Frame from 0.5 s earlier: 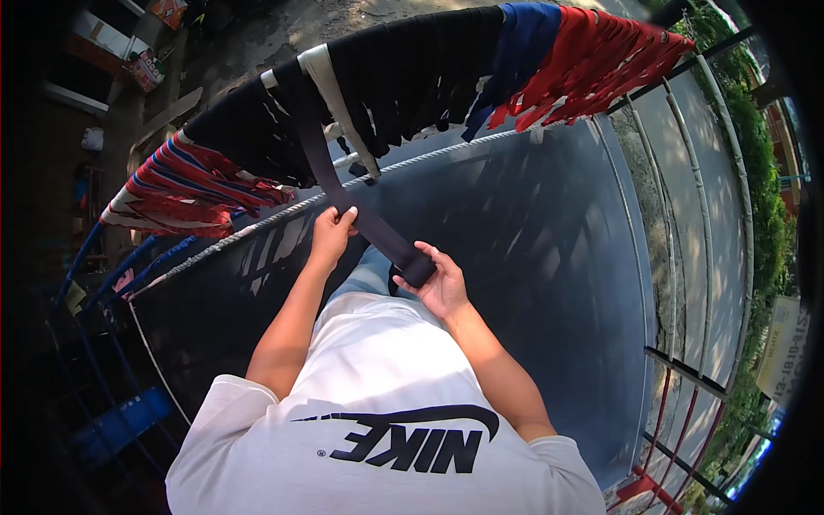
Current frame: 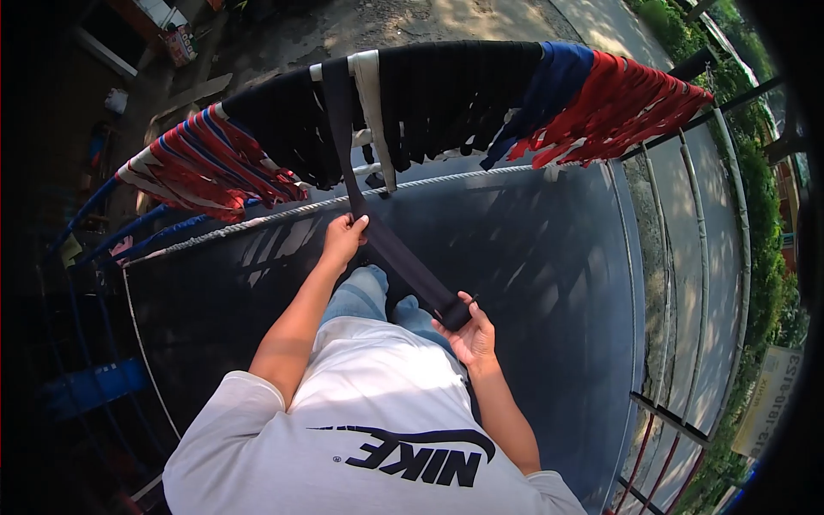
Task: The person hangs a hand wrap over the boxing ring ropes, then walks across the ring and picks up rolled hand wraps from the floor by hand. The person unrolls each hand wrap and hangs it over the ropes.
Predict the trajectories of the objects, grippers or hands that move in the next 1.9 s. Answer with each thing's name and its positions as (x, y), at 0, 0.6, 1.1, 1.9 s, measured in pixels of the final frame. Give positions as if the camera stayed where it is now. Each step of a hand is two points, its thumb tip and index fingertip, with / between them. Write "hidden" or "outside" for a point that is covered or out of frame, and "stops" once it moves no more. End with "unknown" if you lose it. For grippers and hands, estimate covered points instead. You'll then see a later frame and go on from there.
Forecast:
black hand wrap: (452, 312) (434, 342) (384, 313) (391, 320)
left hand: (366, 217)/(367, 223) (337, 211)/(329, 207) (368, 299)/(388, 282) (326, 232)/(341, 222)
right hand: (474, 304)/(462, 294) (457, 335)/(450, 323) (403, 303)/(393, 289) (398, 317)/(398, 302)

